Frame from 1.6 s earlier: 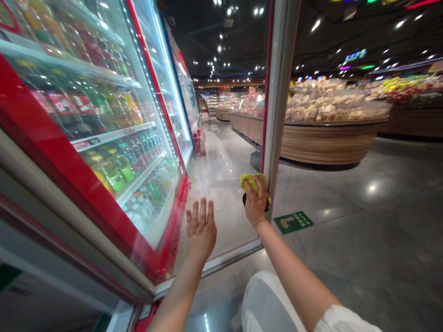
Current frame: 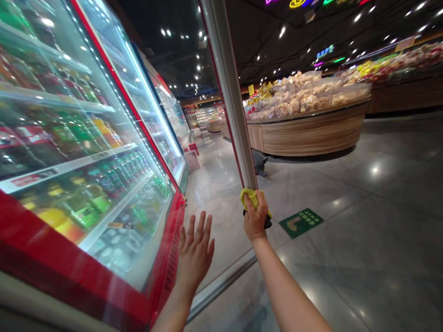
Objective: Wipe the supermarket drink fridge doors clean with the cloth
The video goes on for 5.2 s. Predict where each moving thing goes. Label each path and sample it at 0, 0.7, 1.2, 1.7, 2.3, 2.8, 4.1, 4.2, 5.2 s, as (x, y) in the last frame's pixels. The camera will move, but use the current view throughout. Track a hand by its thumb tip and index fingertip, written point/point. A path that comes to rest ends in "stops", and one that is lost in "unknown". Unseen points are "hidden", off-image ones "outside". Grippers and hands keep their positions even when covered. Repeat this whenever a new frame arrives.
yellow and black cleaning cloth: (252, 201) (246, 198) (236, 215) (229, 216) (221, 221) (208, 237) (202, 218) (193, 222) (193, 255)
glass fridge door with red trim: (163, 161) (158, 167) (156, 166) (157, 170) (155, 169) (153, 168) (163, 168) (164, 172) (162, 189)
left hand: (211, 238)/(211, 218) (210, 231)/(207, 210) (203, 240)/(202, 218) (200, 249)/(197, 226) (193, 263)/(187, 239) (183, 272)/(174, 250) (190, 276)/(176, 259) (189, 275)/(176, 258) (161, 301)/(126, 298)
right hand: (250, 205)/(242, 194) (245, 206)/(239, 189) (231, 219)/(237, 205) (225, 219)/(225, 205) (216, 225)/(208, 215) (203, 241)/(188, 237) (198, 225)/(182, 226) (192, 228)/(176, 227) (188, 263)/(174, 272)

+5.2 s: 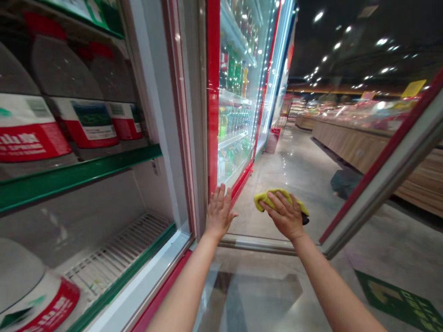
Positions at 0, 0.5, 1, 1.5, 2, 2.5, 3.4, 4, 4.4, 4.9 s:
yellow and black cleaning cloth: (280, 203) (272, 204) (255, 196) (250, 186) (235, 182) (237, 186) (238, 206) (240, 216) stops
glass fridge door with red trim: (291, 129) (291, 128) (288, 127) (285, 128) (287, 134) (289, 132) (285, 129) (282, 135) stops
left hand: (235, 212)/(228, 190) (237, 212)/(230, 190) (232, 213)/(229, 190) (231, 225)/(232, 204) (229, 224)/(232, 205) (229, 224)/(232, 204) (217, 192)/(228, 173) (220, 195)/(227, 173) stops
right hand: (271, 206)/(260, 201) (263, 207)/(250, 202) (248, 203)/(237, 194) (242, 194)/(230, 183) (224, 190)/(210, 182) (230, 194)/(218, 184) (218, 213)/(210, 204) (220, 224)/(214, 216) (234, 224)/(223, 219) (229, 223)/(222, 221)

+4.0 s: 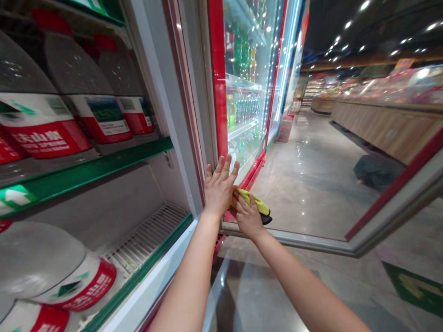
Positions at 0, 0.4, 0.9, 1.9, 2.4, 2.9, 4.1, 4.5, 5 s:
yellow and black cleaning cloth: (253, 205) (258, 203) (255, 203) (288, 200) (292, 197) (312, 193) (341, 191) (342, 192) (320, 215)
glass fridge door with red trim: (298, 115) (299, 115) (301, 115) (306, 106) (304, 110) (291, 105) (289, 110) (287, 113) (285, 114)
left hand: (232, 184)/(238, 161) (231, 184)/(238, 160) (232, 183)/(238, 158) (250, 205)/(255, 183) (249, 203)/(255, 181) (260, 204)/(278, 190) (265, 204)/(278, 185) (265, 206)/(275, 185) (265, 208)/(274, 187)
right hand: (233, 212)/(226, 205) (247, 212)/(236, 208) (242, 211)/(235, 210) (281, 203)/(266, 197) (288, 200)/(275, 191) (305, 197)/(301, 184) (333, 192)/(355, 181) (334, 195)/(350, 182) (315, 209)/(332, 203)

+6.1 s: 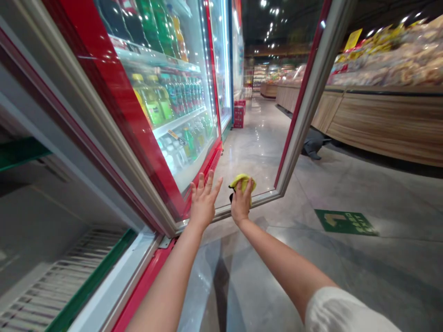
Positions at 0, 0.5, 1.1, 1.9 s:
yellow and black cleaning cloth: (242, 185) (230, 198) (221, 207) (238, 189)
left hand: (206, 200)/(221, 178) (193, 199)/(203, 181) stops
right hand: (239, 193)/(240, 180) (226, 202)/(217, 194) (212, 220)/(202, 222) (235, 197)/(221, 195)

